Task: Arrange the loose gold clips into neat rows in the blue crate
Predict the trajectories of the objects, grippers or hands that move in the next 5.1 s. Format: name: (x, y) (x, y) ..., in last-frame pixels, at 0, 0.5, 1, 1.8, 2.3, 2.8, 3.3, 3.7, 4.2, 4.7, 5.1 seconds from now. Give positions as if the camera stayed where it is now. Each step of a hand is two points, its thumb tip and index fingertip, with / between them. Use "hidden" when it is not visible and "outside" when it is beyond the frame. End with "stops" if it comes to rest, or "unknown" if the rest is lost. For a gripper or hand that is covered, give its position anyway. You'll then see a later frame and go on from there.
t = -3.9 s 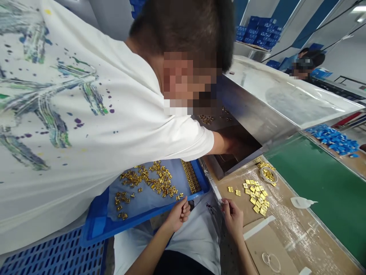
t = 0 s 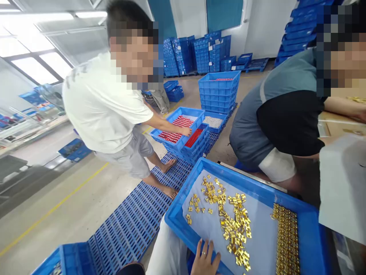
blue crate of red and white parts: (178, 128) (178, 128) (178, 128) (208, 243) (214, 250) (220, 233) stops
handful of red and white parts: hidden hidden hidden hidden hidden outside (253, 270) outside outside hidden hidden
handful of red and white parts: hidden hidden hidden hidden hidden hidden hidden hidden hidden (274, 256) outside
left hand: (224, 274)/(217, 252) outside/(220, 268) outside outside outside/(259, 252) outside/(263, 273) outside/(259, 273) outside/(278, 270) unknown

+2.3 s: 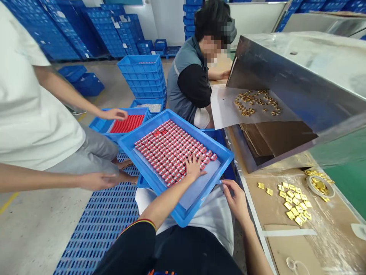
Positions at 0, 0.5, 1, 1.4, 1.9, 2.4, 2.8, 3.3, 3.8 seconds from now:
blue crate of red and white parts: (176, 159) (177, 148) stops
handful of red and white parts: hidden (200, 166) (199, 161) (201, 154) (243, 145) (303, 132) (303, 132) hidden hidden
left hand: (207, 173)/(201, 156) (208, 175)/(205, 163) (205, 175)/(204, 164) (206, 158)/(206, 151) unknown
right hand: (225, 185)/(220, 183) (229, 183)/(224, 182) (209, 164)/(205, 153) (206, 163)/(206, 153) unknown

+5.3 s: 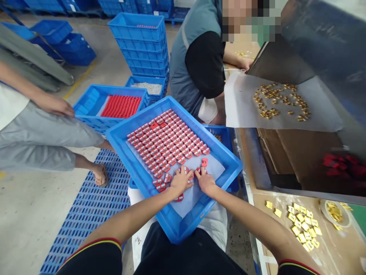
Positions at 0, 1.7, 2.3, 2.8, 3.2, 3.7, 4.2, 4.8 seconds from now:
handful of red and white parts: hidden (189, 189) (173, 190) (175, 189) (182, 182) (273, 144) hidden hidden
left hand: (191, 183)/(192, 171) (234, 146)/(230, 149) (172, 205)/(173, 177) (170, 197)/(173, 177) (176, 193)/(183, 179) (262, 158)/(263, 141) unknown

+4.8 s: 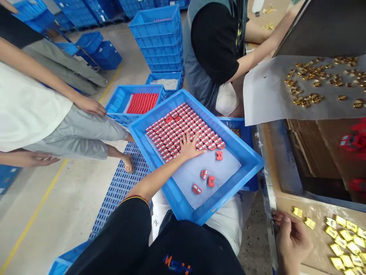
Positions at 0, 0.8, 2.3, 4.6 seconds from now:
handful of red and white parts: hidden (197, 147) (200, 160) (299, 242)
left hand: (204, 152)/(196, 134) (199, 158)/(197, 137) (197, 166)/(204, 152) (320, 165)/(308, 171)
right hand: (286, 217)/(277, 214) (202, 154)/(198, 142) (201, 170)/(202, 155) (285, 250)/(293, 227)

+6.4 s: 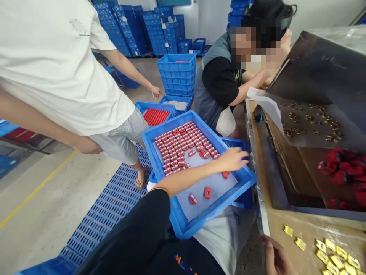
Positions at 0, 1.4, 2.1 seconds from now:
left hand: (246, 165)/(248, 160) (178, 181)/(177, 158) (177, 178)/(179, 162)
right hand: (262, 241)/(258, 236) (181, 178)/(175, 160) (182, 169)/(181, 161)

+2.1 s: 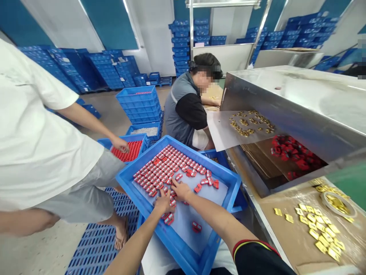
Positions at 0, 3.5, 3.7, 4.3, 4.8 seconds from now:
handful of red and white parts: (171, 199) hidden (313, 161) hidden hidden
right hand: (175, 198)/(171, 190) (264, 221)/(260, 208) (263, 229)/(257, 222) (217, 207)/(213, 203) (197, 181)/(202, 166)

